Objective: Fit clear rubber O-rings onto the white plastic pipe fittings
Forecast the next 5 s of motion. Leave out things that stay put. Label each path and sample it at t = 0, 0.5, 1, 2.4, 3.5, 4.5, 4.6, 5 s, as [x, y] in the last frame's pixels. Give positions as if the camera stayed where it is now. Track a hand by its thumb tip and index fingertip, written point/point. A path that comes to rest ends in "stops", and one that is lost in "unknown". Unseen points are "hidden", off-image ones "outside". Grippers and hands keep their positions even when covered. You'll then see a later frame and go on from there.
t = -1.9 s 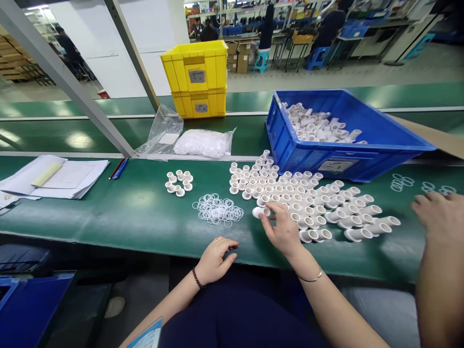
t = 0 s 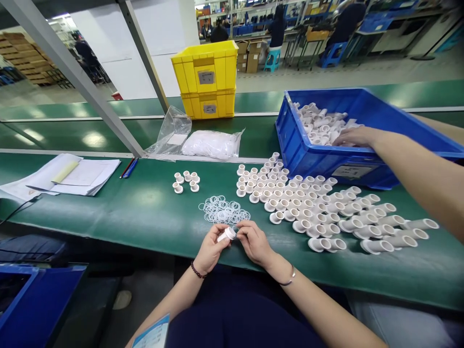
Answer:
white plastic pipe fitting: [227, 235] [227, 237] [227, 239] [230, 240] [228, 242] [229, 239] [227, 237] [238, 226]
left hand: [230, 238]/[227, 228] [230, 239]/[228, 230] [229, 239]/[230, 235] [228, 236]/[227, 238] [226, 233]/[226, 238] [223, 231]/[225, 229] [221, 231]/[222, 228] [227, 238]/[226, 230]
right hand: [240, 235]/[238, 235] [236, 243]/[234, 240] [236, 243]/[232, 236] [237, 245]/[229, 232] [235, 243]/[232, 240] [238, 238]/[236, 239] [237, 241]/[236, 240] [245, 232]/[247, 223]

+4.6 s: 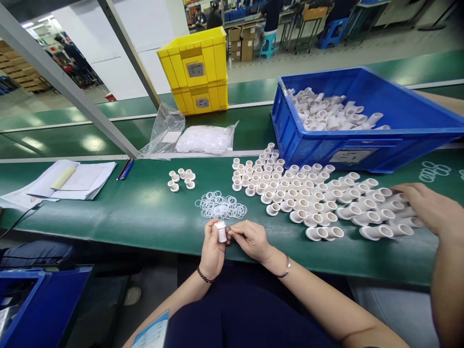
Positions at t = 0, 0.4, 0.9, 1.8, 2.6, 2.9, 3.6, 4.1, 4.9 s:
white plastic pipe fitting: [221, 232] [232, 220] [257, 203] stops
white plastic pipe fitting: [190, 184] [190, 184] [190, 184] [186, 191] [219, 224] [220, 228] [221, 233] [221, 234] [229, 243]
left hand: [215, 226]/[217, 223] [222, 233]/[221, 225] [217, 234]/[219, 229] [189, 192]/[182, 186] [225, 229]/[222, 215] [224, 227]/[223, 223] [227, 233]/[226, 230] [227, 239]/[227, 230] [233, 248]/[232, 237]
right hand: [232, 235]/[230, 234] [239, 226]/[241, 217] [260, 202]/[259, 198] [232, 217]/[231, 209] [229, 226]/[223, 215] [226, 235]/[219, 220] [228, 244]/[218, 223] [227, 235]/[216, 227] [226, 223]/[222, 229]

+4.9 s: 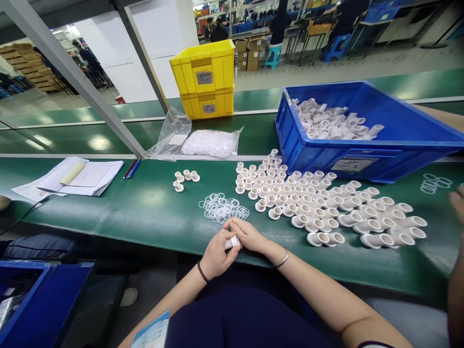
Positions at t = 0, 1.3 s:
white plastic pipe fitting: [232, 243] [225, 235]
left hand: [236, 248]/[235, 237] [222, 227]/[227, 228]
right hand: [229, 224]/[225, 229] [233, 234]/[229, 230]

